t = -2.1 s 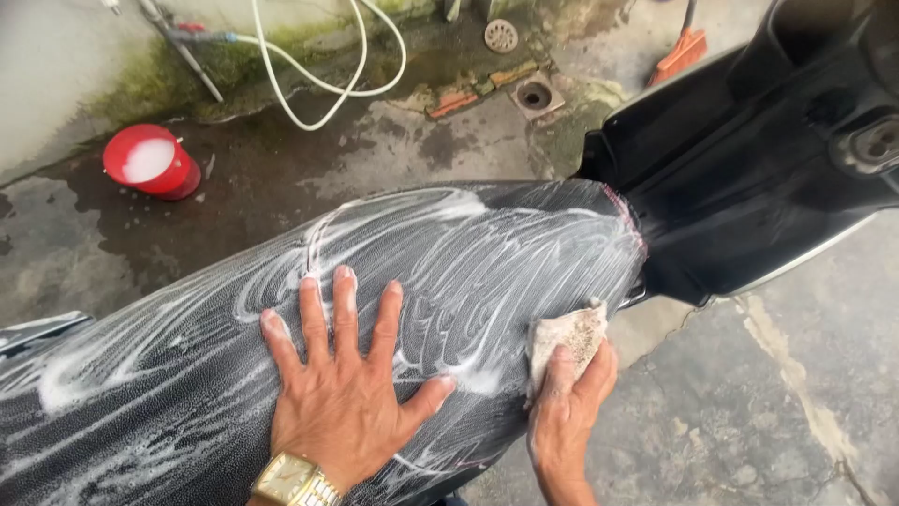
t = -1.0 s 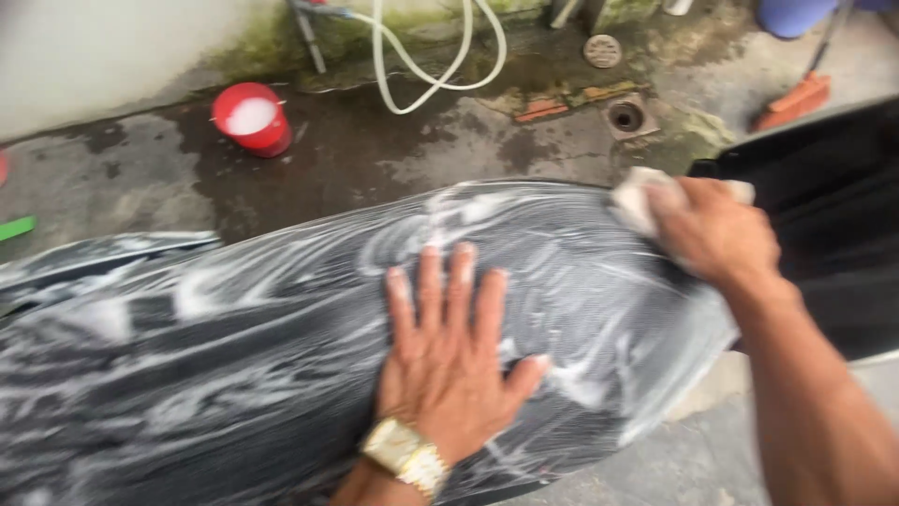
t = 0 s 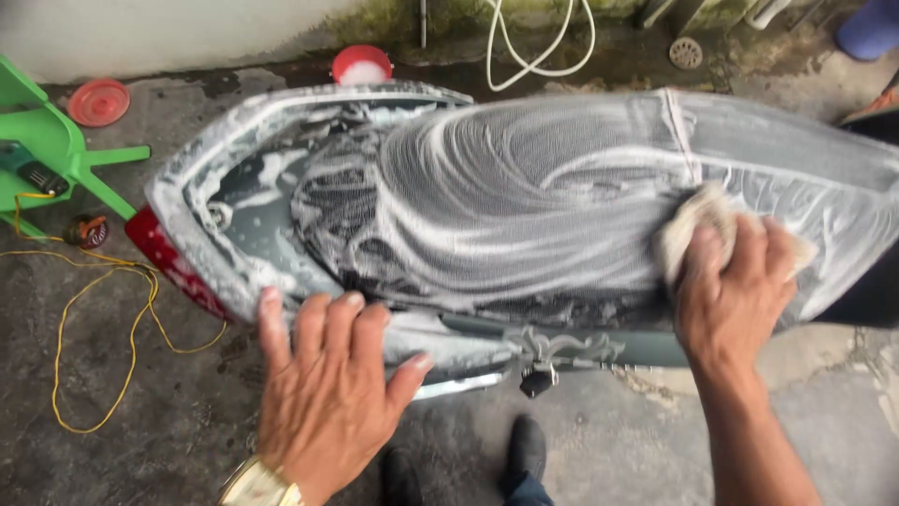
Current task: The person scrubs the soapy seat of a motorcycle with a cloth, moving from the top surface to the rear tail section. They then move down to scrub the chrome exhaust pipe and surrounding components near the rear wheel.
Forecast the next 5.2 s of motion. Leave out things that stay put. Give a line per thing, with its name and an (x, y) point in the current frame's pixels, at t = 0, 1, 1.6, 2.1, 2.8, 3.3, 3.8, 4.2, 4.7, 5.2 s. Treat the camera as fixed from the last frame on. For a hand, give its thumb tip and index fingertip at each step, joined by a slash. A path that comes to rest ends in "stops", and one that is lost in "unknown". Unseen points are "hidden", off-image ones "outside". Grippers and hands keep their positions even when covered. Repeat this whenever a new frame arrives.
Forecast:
off-white soapy cloth: (709, 232) (624, 310) (568, 343) (655, 345) (697, 335) (657, 317) (753, 336) (854, 306) (782, 336) (652, 337)
left hand: (430, 363)/(380, 314) (492, 348)/(471, 341) (501, 322)/(457, 338) (523, 328)/(492, 332) (510, 318)/(477, 333) (512, 321)/(489, 318) (611, 353)/(653, 325) (622, 338)/(656, 297) (615, 337)/(653, 304) (605, 364)/(630, 326)
right hand: (709, 235)/(727, 217) (602, 346)/(634, 278) (561, 361)/(582, 319) (631, 359)/(675, 321) (680, 347)/(728, 309) (634, 325)/(686, 304) (737, 345)/(787, 319) (870, 319)/(897, 287) (770, 343)/(817, 322) (605, 360)/(638, 323)

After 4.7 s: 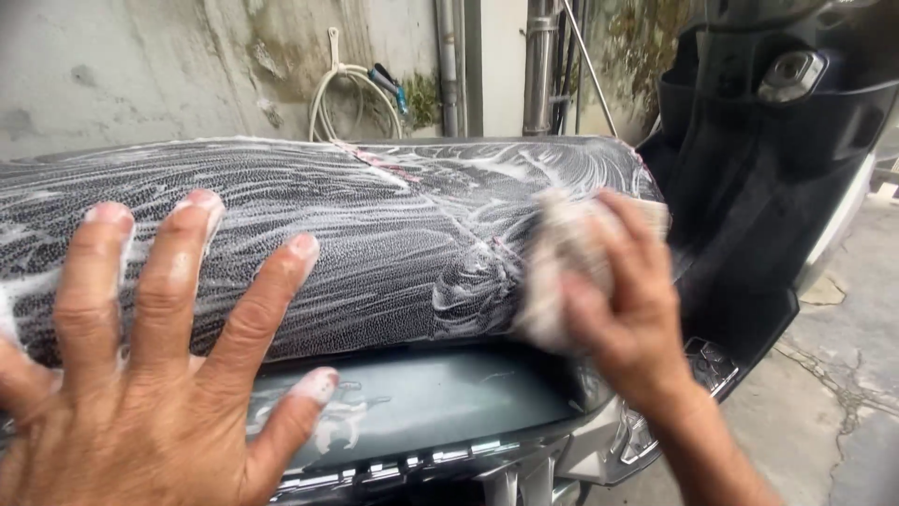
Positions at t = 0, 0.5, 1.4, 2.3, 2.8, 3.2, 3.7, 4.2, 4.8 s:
off-white soapy cloth: (573, 264) (329, 304) (433, 323) (473, 384) (343, 436) (186, 471) outside hidden hidden
left hand: (331, 373)/(297, 248) (242, 389)/(209, 258) (241, 421)/(213, 273) (280, 438)/(259, 319) outside/(158, 464) outside outside outside outside
right hand: (572, 282)/(581, 218) (287, 405)/(282, 284) (414, 389)/(412, 290) (444, 414)/(454, 335) outside/(277, 417) unknown

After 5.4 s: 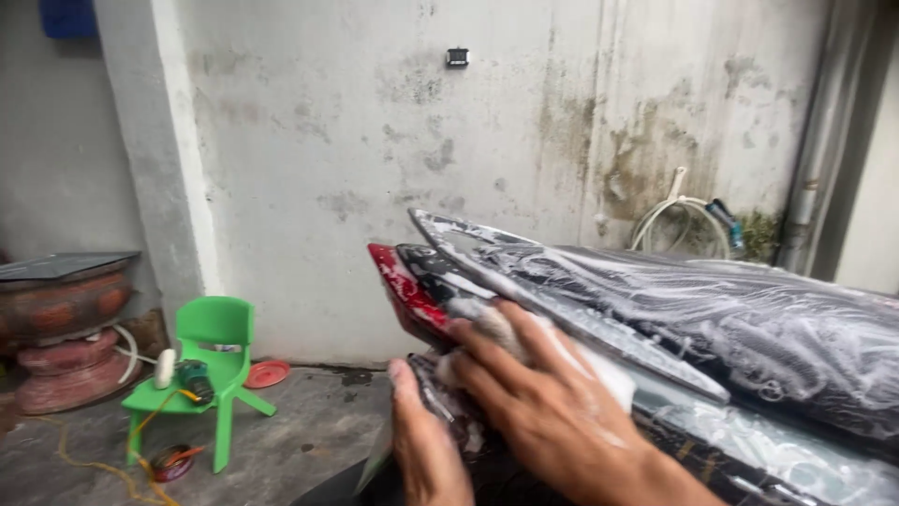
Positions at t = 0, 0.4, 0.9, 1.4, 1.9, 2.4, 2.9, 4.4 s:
off-white soapy cloth: (513, 349) (749, 468) (816, 495) (800, 416) outside outside outside (673, 321)
left hand: (397, 365)/(437, 346) (457, 365)/(443, 371) (585, 408)/(511, 331) (664, 421)/(646, 346) (638, 401)/(638, 360) (639, 381)/(628, 350) (662, 372)/(636, 351) (625, 384)/(562, 270)
right hand: (469, 395)/(449, 356) (660, 483)/(664, 440) (757, 476)/(737, 453) (780, 423)/(803, 376) outside outside outside (657, 292)/(638, 275)

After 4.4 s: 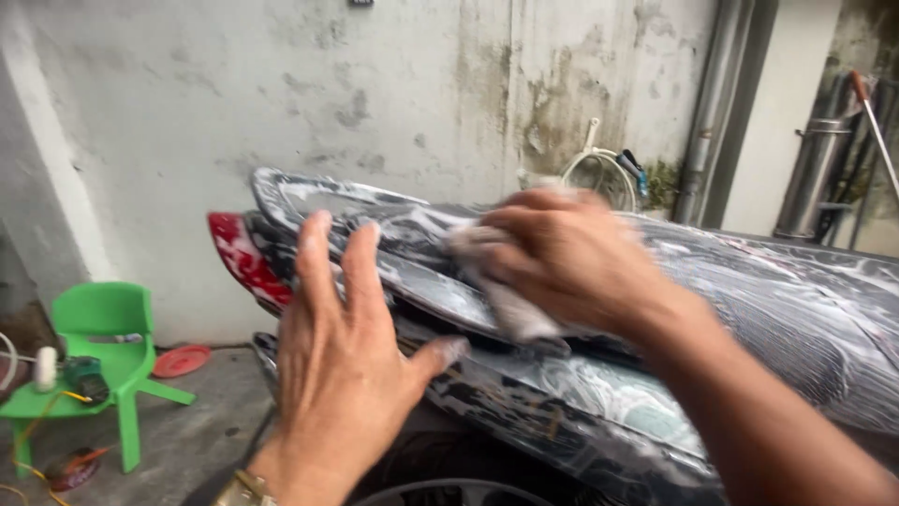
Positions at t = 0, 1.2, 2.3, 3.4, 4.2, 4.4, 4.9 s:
off-white soapy cloth: (506, 274) (764, 324) outside outside (527, 416) (516, 404) (386, 310)
left hand: (458, 344)/(372, 230) (524, 362)/(496, 312) (700, 362)/(626, 399) (589, 470)/(580, 397) (353, 372)/(330, 338) (347, 383)/(329, 353) (328, 397)/(306, 357)
right hand: (481, 246)/(480, 229) (717, 312)/(732, 277) outside outside (477, 431)/(474, 397) (455, 400)/(459, 380) (352, 360)/(316, 327)

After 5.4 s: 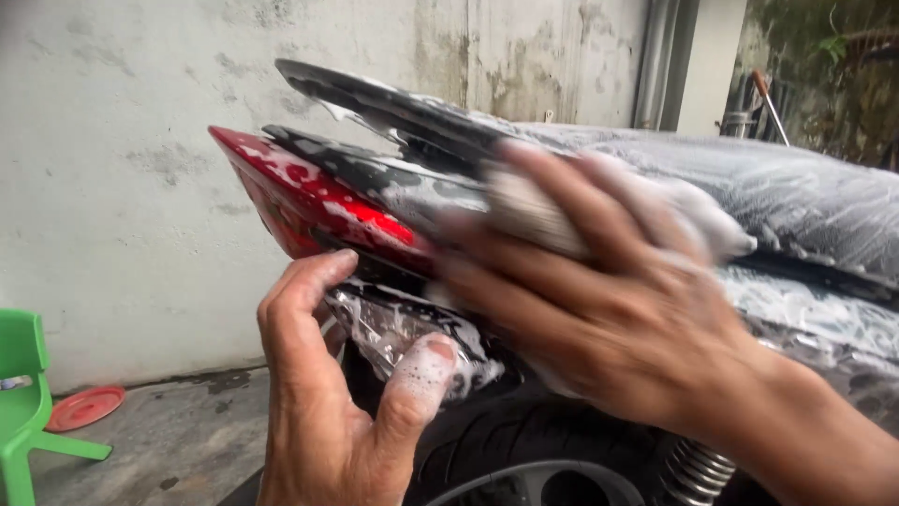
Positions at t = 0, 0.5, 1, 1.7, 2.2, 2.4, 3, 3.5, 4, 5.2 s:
off-white soapy cloth: (583, 232) (789, 324) outside outside outside outside outside outside outside (768, 320)
left hand: (431, 357)/(344, 252) (696, 470)/(720, 412) (710, 460)/(682, 388) (760, 336)/(747, 267) outside/(824, 265) (832, 359)/(768, 261) (813, 344)/(722, 241) (742, 309)/(743, 253) (762, 319)/(711, 249) (530, 315)/(519, 321)
right hand: (494, 317)/(456, 270) (691, 368)/(718, 311) outside outside outside outside outside (891, 339)/outside outside (664, 371)/(660, 324)

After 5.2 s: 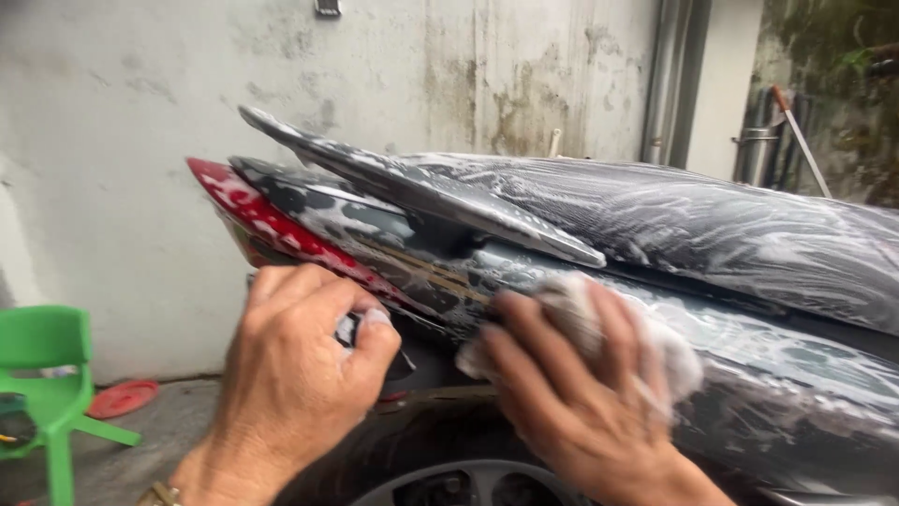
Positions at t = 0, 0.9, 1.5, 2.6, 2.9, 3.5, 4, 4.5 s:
off-white soapy cloth: (583, 330) (554, 318) (520, 292) (555, 307) (886, 415) outside outside outside
left hand: (374, 318)/(373, 324) (367, 330)/(358, 334) (368, 341)/(355, 331) (381, 340)/(368, 323) (389, 308)/(380, 287) (646, 382)/(618, 253) (658, 393)/(611, 251) (667, 378)/(615, 256)
right hand: (495, 373)/(487, 330) (461, 367)/(430, 309) (424, 334)/(390, 269) (475, 339)/(470, 285) (814, 407)/(851, 339) outside (871, 290)/(883, 261) outside

